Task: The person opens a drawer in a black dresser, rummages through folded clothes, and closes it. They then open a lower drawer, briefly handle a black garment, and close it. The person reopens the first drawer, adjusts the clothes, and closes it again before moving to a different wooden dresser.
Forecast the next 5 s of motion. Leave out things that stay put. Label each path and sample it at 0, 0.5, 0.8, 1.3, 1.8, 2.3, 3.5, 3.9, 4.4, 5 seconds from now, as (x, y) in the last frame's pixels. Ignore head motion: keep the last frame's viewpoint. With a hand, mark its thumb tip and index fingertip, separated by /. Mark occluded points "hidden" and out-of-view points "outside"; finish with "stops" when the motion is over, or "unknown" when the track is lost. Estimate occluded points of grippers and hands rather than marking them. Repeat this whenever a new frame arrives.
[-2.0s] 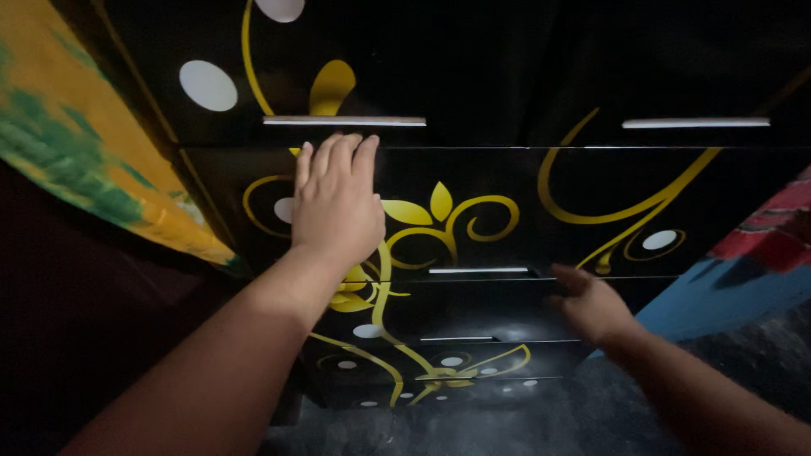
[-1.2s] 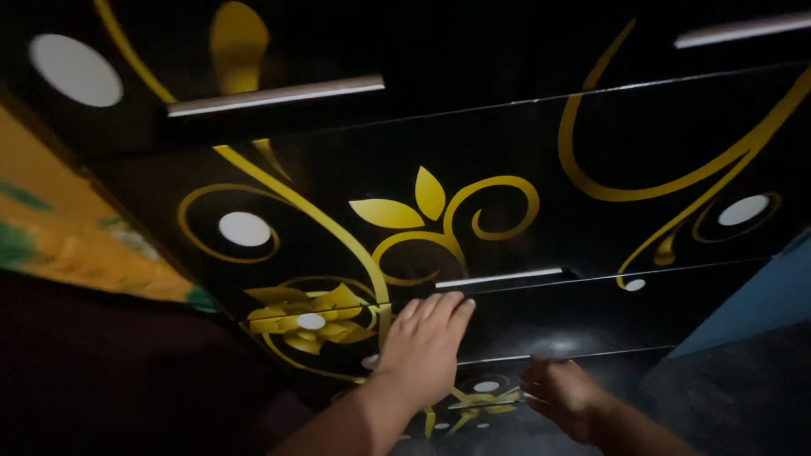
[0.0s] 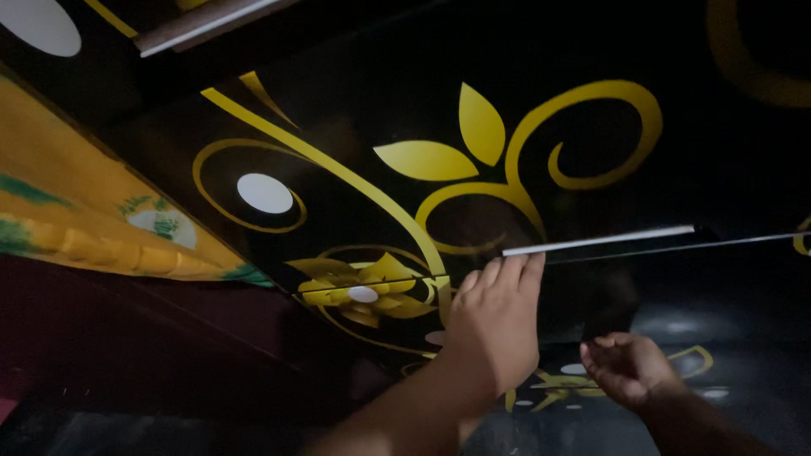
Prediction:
black drawer with yellow flower design: (570, 304) (567, 355) (589, 370) (572, 406) (519, 414) (501, 410) (586, 384) (584, 384) (568, 387) (461, 347)
black garment with stitched trim: hidden (370, 333) (370, 333) (370, 333) (370, 333) (370, 333) (370, 333) (334, 340) (363, 370) (316, 355)
left hand: (519, 314)/(535, 250) (552, 387)/(549, 360) (506, 440)/(497, 389) (472, 445)/(473, 409) (438, 406)/(439, 380) (431, 424)/(434, 415) (469, 445)/(470, 438) (460, 417)/(447, 359) (382, 403)/(399, 346) (480, 384)/(503, 357)
right hand: (604, 340)/(596, 344) (599, 389)/(591, 392) (604, 385)/(590, 387) (637, 451)/(599, 387) (620, 433)/(580, 353) (621, 445)/(590, 393) (698, 444)/(647, 419) outside/(655, 439) outside/(642, 431) (487, 423)/(471, 307)

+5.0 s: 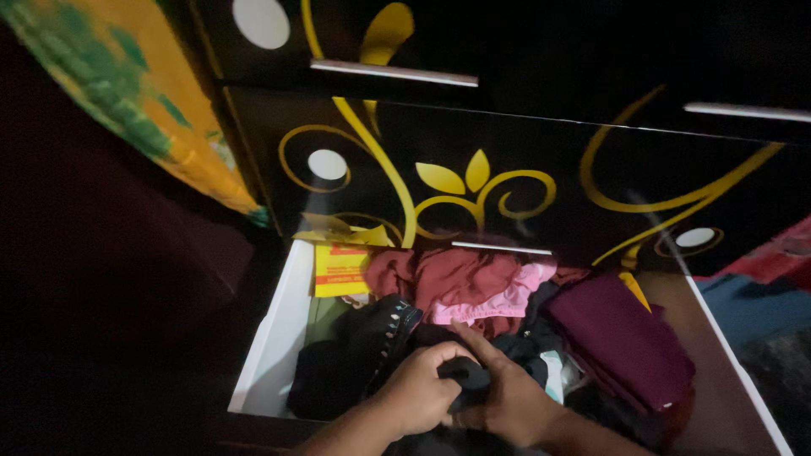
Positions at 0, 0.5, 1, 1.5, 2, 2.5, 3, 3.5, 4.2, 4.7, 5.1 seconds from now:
black drawer with yellow flower design: (494, 399) (494, 399) (494, 399) (494, 399) (494, 399) (494, 399) (494, 399) (494, 399) (494, 399) (465, 348) (471, 353)
black garment with stitched trim: (374, 357) (412, 376) (350, 344) (346, 344) (330, 309) (325, 322) (364, 311) stops
dark navy garment with button: (526, 342) (526, 342) (526, 342) (526, 342) (526, 342) (526, 342) (505, 367) (544, 376) (530, 332) stops
left hand: (455, 388)/(475, 369) (452, 404)/(447, 301) (302, 336)/(308, 312) (355, 348)/(326, 358) (372, 342)/(385, 299) (375, 335)/(338, 302) (465, 420)/(465, 355) (511, 393)/(524, 371) (432, 430)/(433, 386) (430, 421)/(427, 390) (423, 377)/(420, 347)
right hand: (456, 418)/(457, 327) (470, 380)/(442, 348) (515, 354)/(515, 322) (519, 388)/(520, 360) (528, 404)/(525, 385) (546, 401)/(547, 394) (542, 402)/(533, 382) (543, 385)/(529, 363) (513, 414)/(500, 377) (485, 428)/(476, 375) (514, 395)/(508, 350)

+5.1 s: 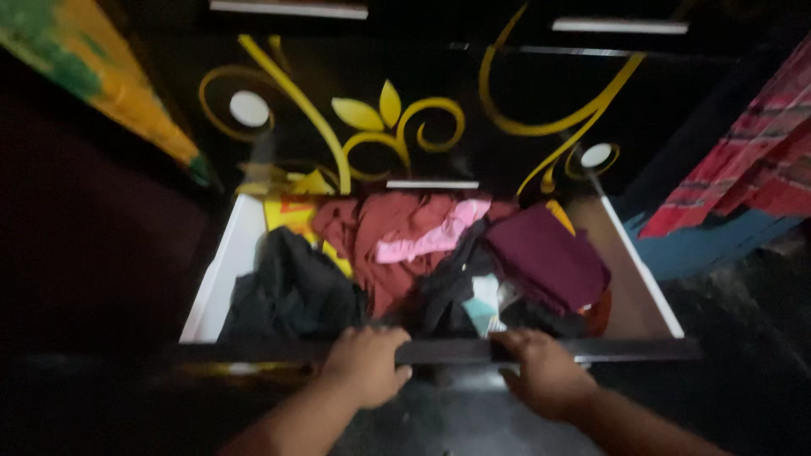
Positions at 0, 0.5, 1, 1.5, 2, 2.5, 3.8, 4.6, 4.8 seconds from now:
black drawer with yellow flower design: (433, 336) (439, 336) (461, 343) (472, 346) (489, 345) (497, 347) (482, 345) (464, 282) (460, 262)
left hand: (410, 373)/(403, 344) (408, 358)/(395, 331) (388, 372)/(367, 348) (399, 351)/(375, 356) (449, 392)/(427, 366) (460, 405)/(437, 375) (459, 371)/(430, 346) (433, 291)/(424, 260) (420, 267)/(416, 249)
right hand: (503, 375)/(491, 332) (478, 375)/(463, 322) (538, 368)/(538, 337) (517, 370)/(527, 359) (519, 383)/(520, 349) (537, 404)/(520, 370) (522, 368)/(521, 335) (539, 304)/(520, 275) (534, 296)/(506, 256)

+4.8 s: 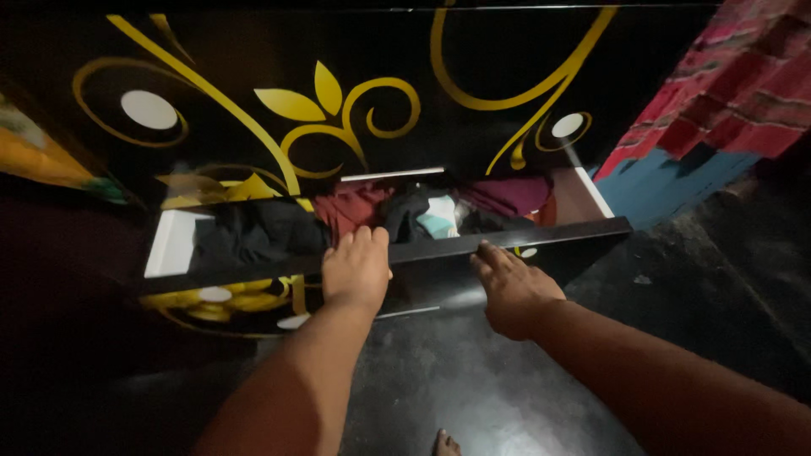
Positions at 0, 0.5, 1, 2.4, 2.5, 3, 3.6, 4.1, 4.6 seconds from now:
black drawer with yellow flower design: (412, 266) (429, 255) (428, 255) (454, 223) (459, 222) (467, 267) stops
black drawer with yellow leaves and swirls: (384, 101) (384, 101) (384, 101) (384, 101) (384, 101) (384, 101) (470, 102) (453, 117) (515, 150)
left hand: (385, 268)/(379, 249) (402, 291)/(384, 294) (403, 265)/(405, 271) (419, 222)/(414, 214) (419, 219)/(413, 213) (413, 203)/(401, 214) (401, 184)/(397, 187) (392, 200)/(387, 200) (430, 258)/(436, 258)
right hand: (504, 295)/(475, 252) (531, 302)/(497, 253) (493, 295)/(509, 246) (514, 228)/(522, 206) (510, 228)/(511, 201) (517, 179)/(507, 185) (506, 184)/(495, 191) (499, 198)/(510, 173) (496, 178)/(508, 141)

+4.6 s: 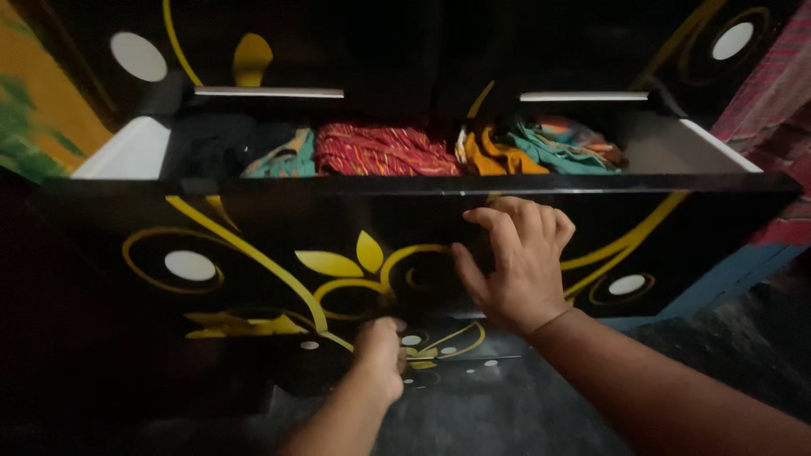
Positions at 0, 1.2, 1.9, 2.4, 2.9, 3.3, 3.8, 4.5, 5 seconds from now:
black drawer with yellow leaves and swirls: (424, 247) (430, 244) (424, 248) (429, 243) (415, 225) (416, 221) (421, 232) (403, 250) (387, 248)
red patterned garment: (384, 152) (384, 152) (384, 152) (384, 152) (384, 152) (384, 152) (384, 152) (388, 169) (383, 170)
left hand: (399, 322)/(406, 323) (441, 185)/(409, 148) (446, 215)/(387, 199) (450, 221)/(390, 200) (452, 226)/(388, 206) (450, 226)/(388, 213) (442, 191)/(394, 217) (435, 225)/(411, 220) (422, 219)/(413, 234)
right hand: (459, 249)/(472, 212) (479, 205)/(511, 160) (486, 221)/(526, 171) (493, 227)/(529, 178) (498, 233)/(527, 181) (496, 237)/(520, 183) (500, 205)/(532, 206) (461, 215)/(487, 231) (455, 217)/(489, 242)

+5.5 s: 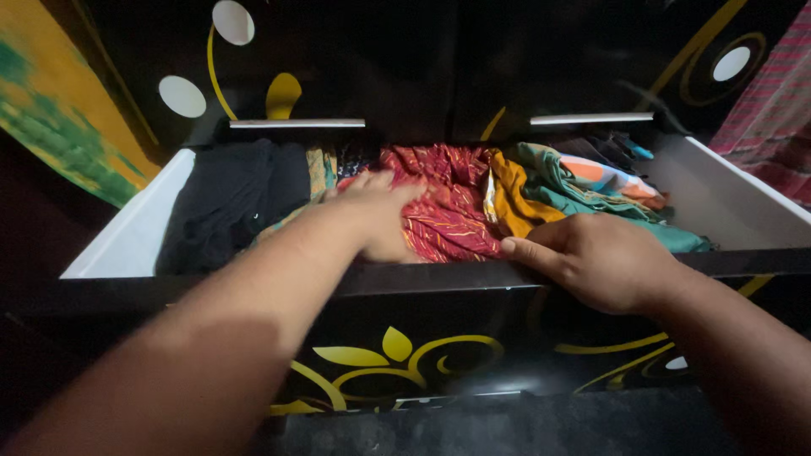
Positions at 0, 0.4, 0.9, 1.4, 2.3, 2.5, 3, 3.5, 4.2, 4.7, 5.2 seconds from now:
black drawer with yellow leaves and swirls: (450, 307) (449, 307) (449, 299) (453, 293) (456, 279) (464, 281) (471, 265) (474, 232) hidden hidden hidden
red patterned garment: (433, 213) (431, 213) (431, 206) (421, 200) (421, 200) (421, 200) (421, 200) (421, 200) hidden hidden hidden
left hand: (425, 267)/(421, 176) (371, 215)/(413, 186) (383, 235)/(392, 199) (393, 218)/(380, 230) (411, 282)/(347, 252) (417, 290)/(355, 254) (424, 296)/(384, 244) (313, 284)/(293, 229) (242, 322)/(226, 298) (232, 306)/(224, 300) outside
right hand: (500, 243)/(527, 272) (504, 288)/(518, 260) (503, 302)/(527, 248) (516, 291)/(533, 235) (512, 265)/(534, 217) (516, 270)/(535, 215) (444, 304)/(440, 223) (356, 298)/(339, 235) (316, 330)/(287, 295) (283, 297)/(266, 288) (118, 361)/(121, 312)

